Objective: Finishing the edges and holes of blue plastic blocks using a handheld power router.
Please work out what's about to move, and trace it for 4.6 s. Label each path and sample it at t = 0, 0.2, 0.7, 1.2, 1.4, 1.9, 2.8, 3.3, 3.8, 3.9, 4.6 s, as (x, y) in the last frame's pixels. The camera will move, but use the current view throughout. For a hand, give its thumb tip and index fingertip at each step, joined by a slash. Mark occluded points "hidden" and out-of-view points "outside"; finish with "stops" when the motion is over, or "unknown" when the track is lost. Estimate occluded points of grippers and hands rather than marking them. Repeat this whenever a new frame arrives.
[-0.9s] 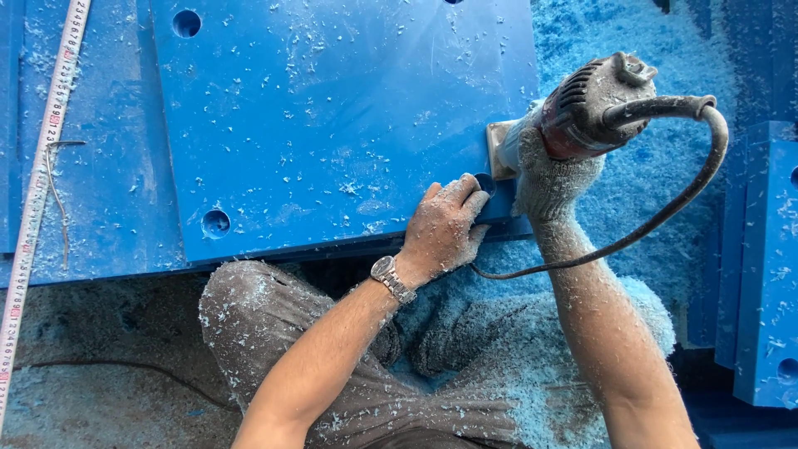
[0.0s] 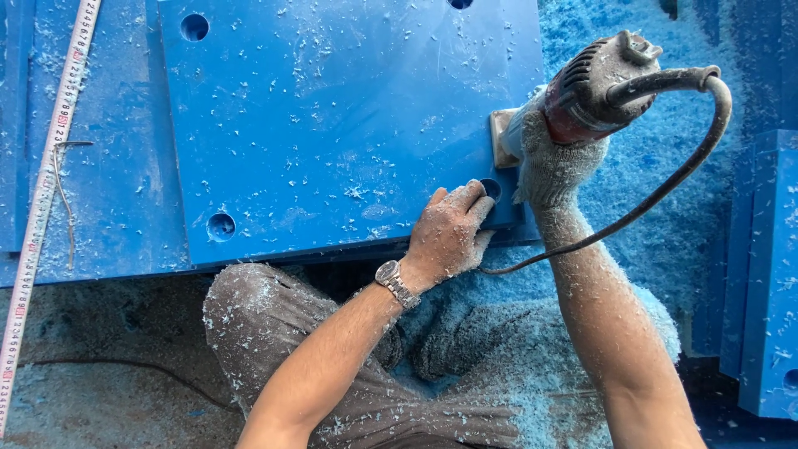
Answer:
corded handheld power router: (580, 101) (580, 96) (577, 84) (576, 70) (576, 66) (576, 55) (570, 36) (571, 26) (568, 15) (569, 11) outside
right hand: (531, 118)/(577, 96) (531, 113)/(576, 92) (528, 100)/(572, 79) (527, 87)/(570, 68) (528, 83)/(567, 64) (528, 73)/(560, 57) (522, 55)/(558, 38) (526, 42)/(568, 24) (525, 31)/(569, 10) (525, 28)/(567, 7) (523, 14)/outside

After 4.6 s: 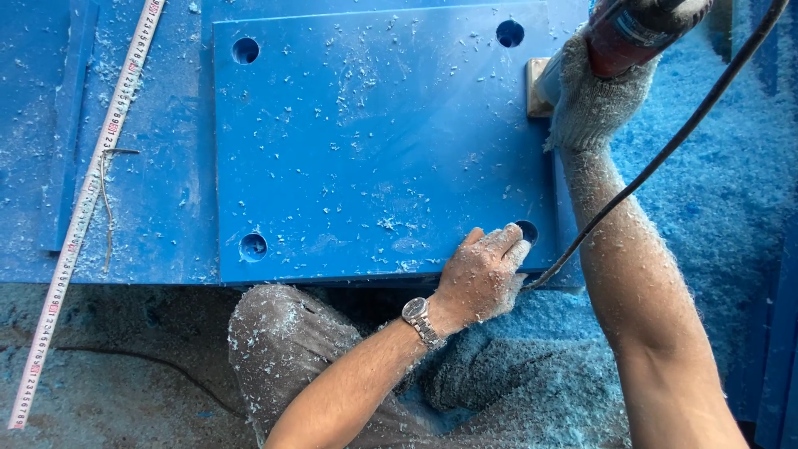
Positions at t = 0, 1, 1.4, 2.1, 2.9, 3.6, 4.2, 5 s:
left hand: (521, 278)/(524, 244) (522, 280)/(527, 246) (524, 282)/(527, 247) (524, 277)/(527, 246) (527, 279)/(530, 253) (526, 278)/(531, 250) (526, 283)/(532, 256) (530, 290)/(534, 259)

